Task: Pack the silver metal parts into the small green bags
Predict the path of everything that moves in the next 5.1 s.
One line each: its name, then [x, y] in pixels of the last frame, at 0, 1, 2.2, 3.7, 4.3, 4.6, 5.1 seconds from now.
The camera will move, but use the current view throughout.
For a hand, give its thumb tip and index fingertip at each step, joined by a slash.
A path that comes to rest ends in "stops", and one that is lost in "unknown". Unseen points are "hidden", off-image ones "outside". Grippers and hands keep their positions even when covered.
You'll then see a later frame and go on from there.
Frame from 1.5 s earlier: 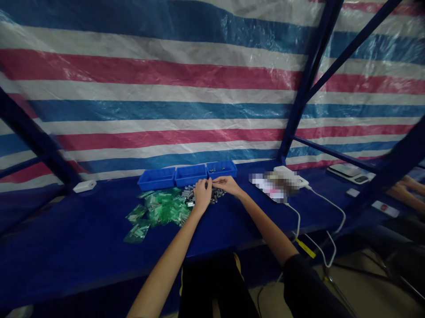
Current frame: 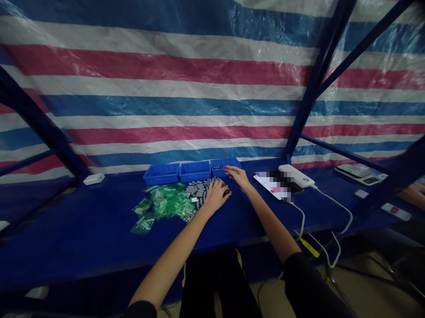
left hand: [231, 194]/[230, 192] [217, 177]/[217, 179] [223, 188]/[221, 185] [218, 178]/[217, 176] [214, 174]/[215, 175] [216, 175]/[215, 179] [218, 179]/[219, 180]
right hand: [227, 169]/[225, 166] [219, 178]/[217, 175] [222, 187]/[221, 180] [219, 174]/[219, 175] [215, 175]/[212, 173] [215, 174]/[211, 175] [225, 168]/[223, 173]

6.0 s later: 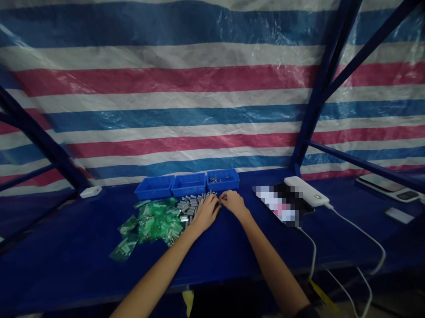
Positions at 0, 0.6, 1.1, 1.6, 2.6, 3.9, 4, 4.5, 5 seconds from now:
small silver metal part: hidden hidden [209, 191] [215, 182] hidden hidden hidden hidden hidden
left hand: [219, 206]/[221, 205] [211, 191]/[212, 195] [207, 192]/[210, 197] [220, 206]/[221, 206] [211, 196]/[212, 196] [199, 195]/[201, 195] [197, 195]/[199, 195] [212, 199]/[212, 193] [211, 196]/[212, 192]
right hand: [220, 200]/[220, 200] [214, 185]/[213, 183] [210, 193]/[210, 189] [217, 189]/[215, 181] [211, 198]/[208, 194] [209, 200]/[207, 190] [207, 218]/[203, 199] [212, 217]/[207, 199] [211, 202]/[208, 199]

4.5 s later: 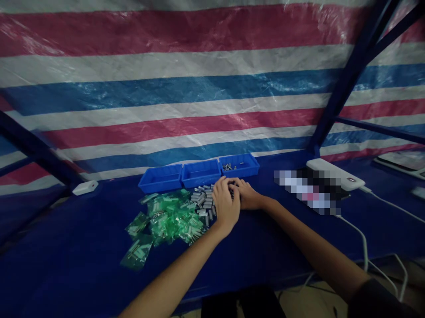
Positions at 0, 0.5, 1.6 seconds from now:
small silver metal part: hidden [231, 182] [237, 174]
right hand: [231, 208]/[223, 187] [230, 190]/[225, 188] [236, 175]/[236, 165]

